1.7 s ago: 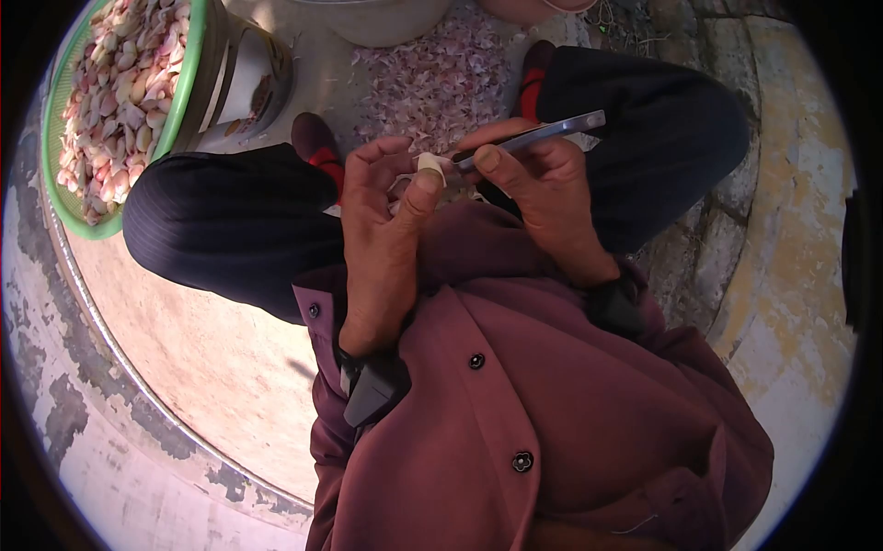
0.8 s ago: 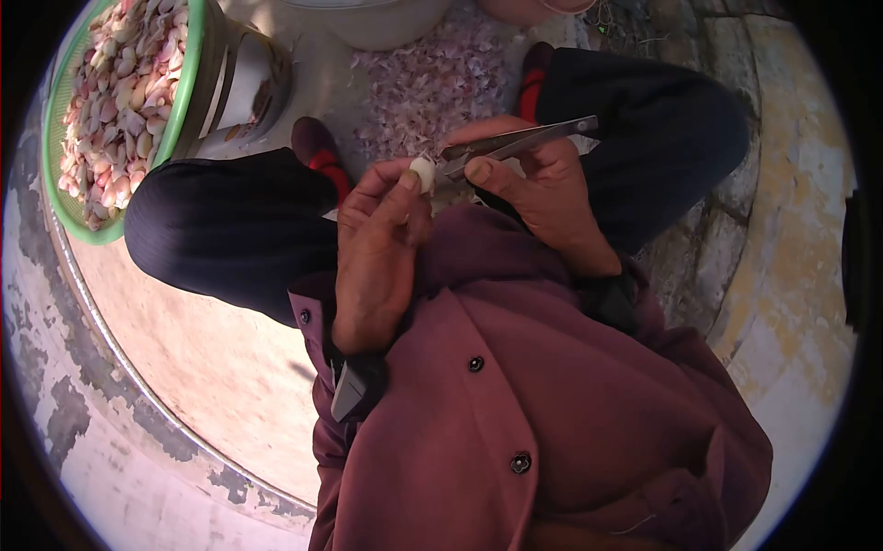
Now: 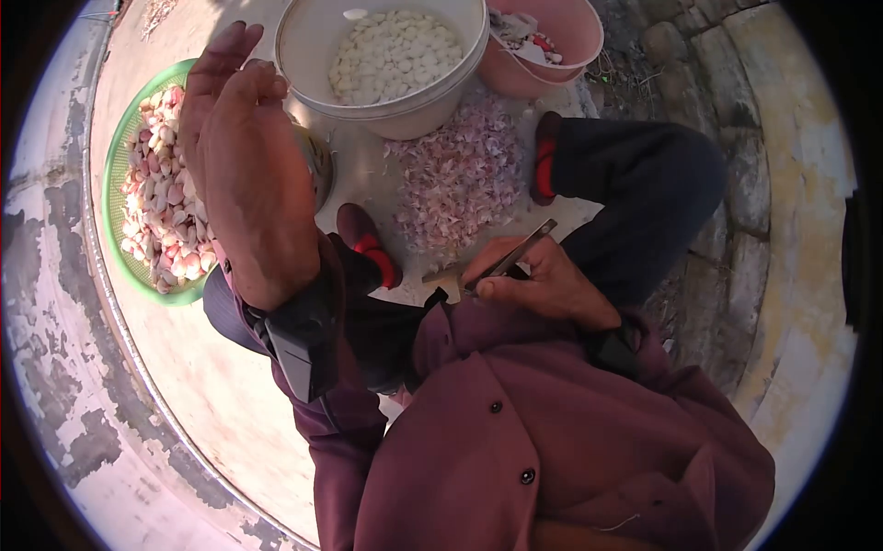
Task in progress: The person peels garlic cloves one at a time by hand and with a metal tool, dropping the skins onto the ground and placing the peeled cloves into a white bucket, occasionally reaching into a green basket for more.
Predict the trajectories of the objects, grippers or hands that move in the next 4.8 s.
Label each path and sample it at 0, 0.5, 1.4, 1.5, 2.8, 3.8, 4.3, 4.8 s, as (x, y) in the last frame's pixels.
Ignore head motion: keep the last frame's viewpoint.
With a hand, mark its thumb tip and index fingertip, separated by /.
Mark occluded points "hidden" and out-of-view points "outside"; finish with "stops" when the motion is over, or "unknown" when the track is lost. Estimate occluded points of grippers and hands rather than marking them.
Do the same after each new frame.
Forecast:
metal tweezers-like peeling tool: (512, 256) (511, 223) (501, 230) (502, 233) (519, 236) (515, 231) (514, 236) (522, 249)
small garlic clove: hidden (411, 268) (451, 280) (442, 274) (456, 269) (458, 273) (451, 264) (430, 267)
left hand: (259, 63)/(243, 31) (425, 265)/(420, 253) (462, 285)/(446, 276) (462, 284)/(448, 268) (447, 268)/(445, 264) (446, 270)/(447, 261) (449, 266)/(444, 251) (412, 259)/(426, 258)
right hand: (484, 291)/(473, 281) (479, 255)/(465, 243) (475, 250)/(460, 252) (483, 241)/(464, 251) (477, 260)/(471, 247) (485, 252)/(472, 250) (485, 254)/(471, 250) (532, 274)/(514, 286)

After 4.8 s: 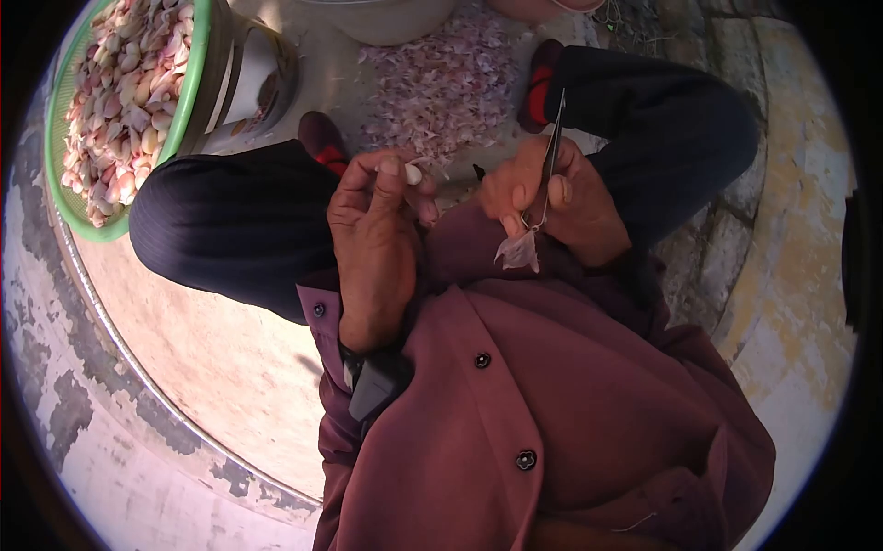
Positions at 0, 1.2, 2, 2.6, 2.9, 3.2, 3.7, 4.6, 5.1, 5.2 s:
metal tweezers-like peeling tool: (549, 158) (514, 114) (480, 103) (479, 110) (493, 74) (544, 95) (523, 86) (528, 95) (528, 86) (533, 98)
round garlic clove: hidden hidden hidden hidden (89, 114) (388, 142) (370, 156) (406, 159) (384, 133) (377, 132)
garlic clove: hidden hidden hidden hidden hidden hidden (346, 195) (389, 191) (343, 172) (342, 168)
right hand: (562, 193)/(529, 207) (476, 125)/(467, 125) (448, 120)/(446, 122) (447, 126)/(448, 132) (430, 101)/(411, 89) (441, 162)/(415, 102) (442, 125)/(427, 100) (448, 133)/(433, 107) (484, 94)/(462, 100) (497, 108)/(474, 112)

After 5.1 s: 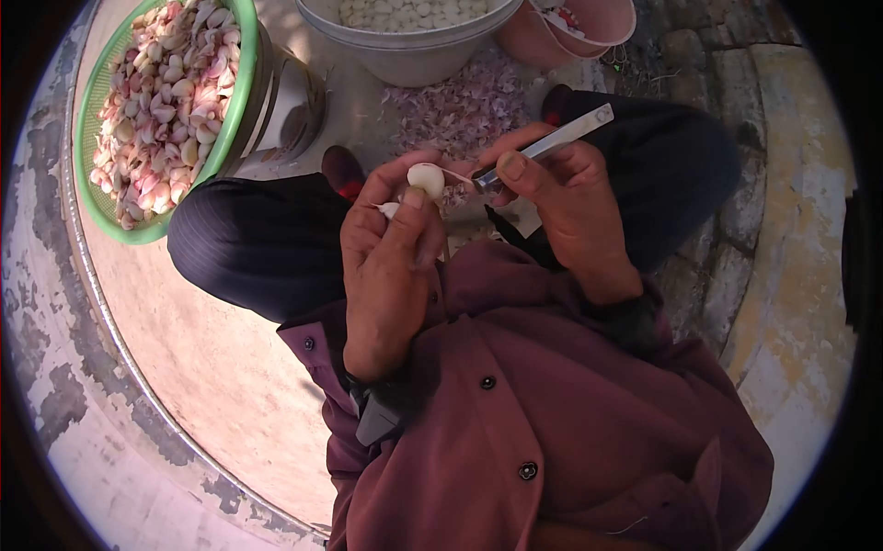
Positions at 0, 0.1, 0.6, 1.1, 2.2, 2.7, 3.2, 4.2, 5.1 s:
metal tweezers-like peeling tool: (544, 146) (547, 156) (570, 157) (556, 181) (533, 188) (546, 180) (530, 187) (538, 172) (558, 180)
round garlic clove: (425, 179) (417, 177) (428, 175) (453, 184) outside hidden hidden hidden hidden
garlic clove: (389, 209) (386, 205) (395, 197) (420, 203) hidden (426, 189) (429, 199) (459, 213) (474, 212)
left hand: (418, 187)/(426, 155) (410, 186)/(424, 156) (414, 188)/(426, 165) (451, 195)/(446, 175) outside (404, 171)/(432, 171) (407, 185)/(435, 179) (444, 192)/(458, 200) (485, 215)/(473, 206)
right hand: (509, 152)/(490, 155) (519, 164)/(498, 165) (520, 172)/(513, 150) (498, 195)/(495, 171) (505, 224)/(493, 222) (497, 207)/(490, 187) (480, 215)/(475, 192) (497, 192)/(486, 183) (511, 196)/(501, 184)

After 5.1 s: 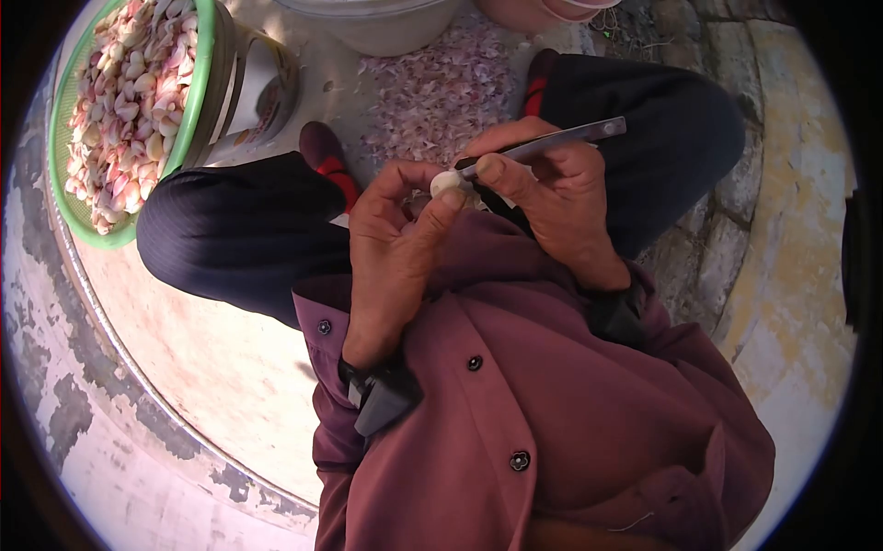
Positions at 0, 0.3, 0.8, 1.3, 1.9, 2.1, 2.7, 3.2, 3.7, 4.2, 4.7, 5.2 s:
metal tweezers-like peeling tool: (541, 146) (535, 141) (563, 108) (537, 166) (532, 161) (549, 108) (542, 159) (535, 132) (574, 104) (547, 119) (508, 112) (529, 118)
garlic clove: (447, 185) (454, 194) (438, 174) (433, 179) (452, 197) (453, 199) (444, 175) (461, 190) (387, 65) hidden hidden hidden
garlic clove: hidden hidden hidden hidden hidden hidden hidden hidden hidden outside (400, 147) (427, 156)
left hand: (459, 188)/(446, 178) (467, 205)/(454, 180) (438, 177)/(452, 157) (408, 167)/(447, 183) (429, 174)/(462, 205) (429, 169)/(469, 194) (423, 166)/(425, 145) (453, 192)/(431, 154) (401, 89)/(380, 45) (344, 3)/outside (414, 154)/(397, 125) (429, 170)/(416, 143)
right hand: (487, 166)/(476, 152) (476, 164)/(468, 150) (515, 118)/(504, 107) (487, 201)/(477, 169) (475, 177)/(471, 156) (503, 125)/(500, 107) (482, 189)/(472, 158) (494, 155)/(478, 147) (540, 105)/(524, 104) (510, 133)/(495, 127) (459, 140)/(439, 115) (479, 139)/(458, 121)

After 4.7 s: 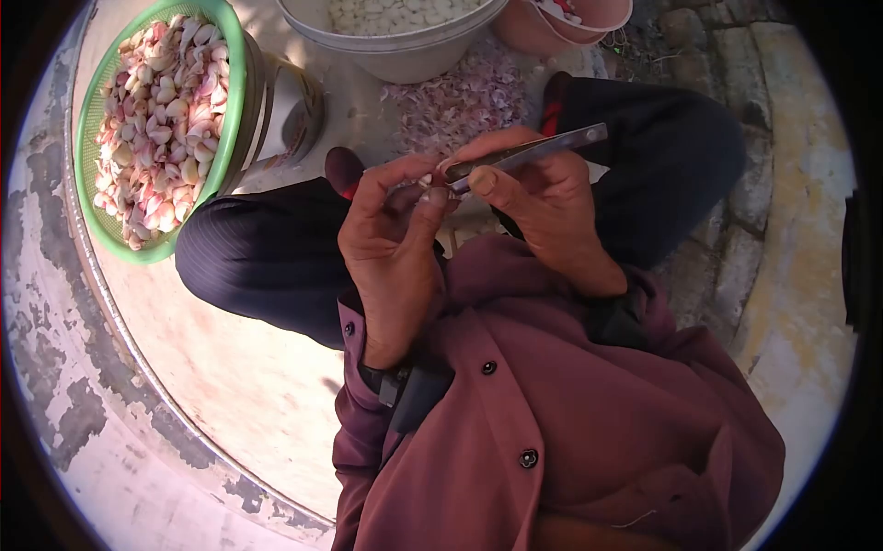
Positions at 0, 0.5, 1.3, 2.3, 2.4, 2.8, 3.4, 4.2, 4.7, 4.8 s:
metal tweezers-like peeling tool: (526, 154) (544, 160) (557, 147) (556, 149) (551, 155) (555, 163) (550, 160) (514, 150) (495, 137) (493, 135)
garlic clove: (430, 185) (455, 193) (397, 176) (413, 180) (421, 175) (466, 191) (462, 181) hidden hidden hidden
left hand: (443, 191)/(427, 164) (457, 205)/(445, 183) (406, 184)/(393, 154) (407, 190)/(394, 154) (416, 186)/(404, 154) (463, 206)/(455, 179) (441, 169)/(458, 155) (109, 74)/(105, 64) (157, 149)/(121, 120) (144, 147)/(121, 122)
right hand: (484, 181)/(465, 157) (501, 182)/(482, 163) (535, 148)/(514, 143) (531, 152)/(512, 145) (524, 155)/(508, 146) (519, 173)/(499, 160) (518, 173)/(501, 168) (486, 169)/(481, 170) (469, 154)/(466, 157) (465, 150)/(462, 153)

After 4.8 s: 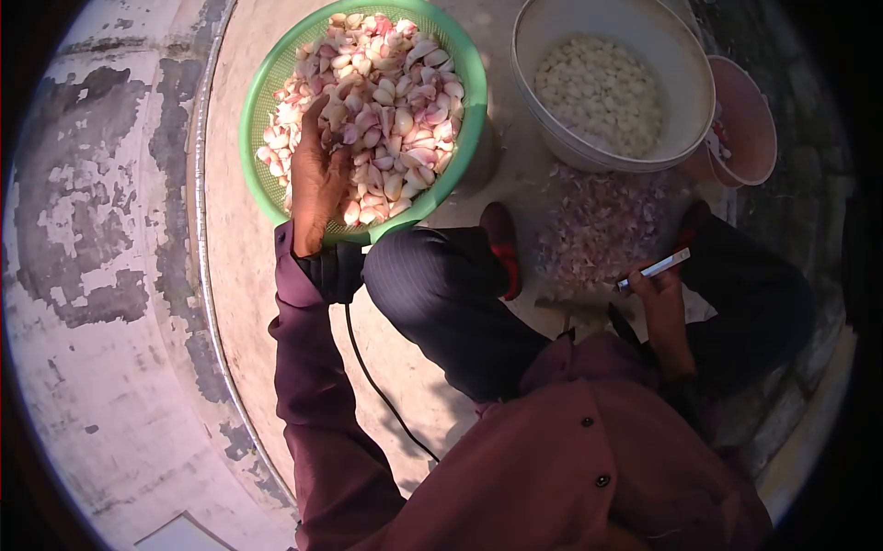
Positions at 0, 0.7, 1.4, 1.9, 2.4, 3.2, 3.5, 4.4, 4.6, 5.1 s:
metal tweezers-like peeling tool: (654, 270) (659, 274) (702, 345) (697, 334) (705, 307) (689, 309) (691, 301) (683, 298) (689, 302) (702, 293)
pinkish garlic clove: hidden (311, 210) (638, 322) (630, 333) (657, 309) (627, 307) (610, 301) (631, 315) (640, 313) (628, 304)
handful of unpeeled garlic cloves: hidden (327, 174) (618, 319) (611, 325) (601, 330) (595, 326) (594, 327) (592, 329) (597, 327) (595, 321)
left hand: (356, 142)/(336, 102) (338, 188)/(325, 130) (638, 323)/(638, 293) (634, 332)/(630, 295) (615, 303)/(628, 281) (625, 318)/(628, 296) (605, 304)/(609, 287) (624, 320)/(630, 301) (629, 323)/(639, 297) (628, 305)/(628, 297)
right hand: (631, 274)/(626, 273) (638, 280)/(632, 276) (662, 353)/(665, 331) (658, 348)/(653, 333) (699, 306)/(685, 298) (664, 312)/(654, 303) (670, 298)/(663, 289) (674, 297)/(657, 296) (674, 302)/(661, 296) (677, 292)/(666, 283)

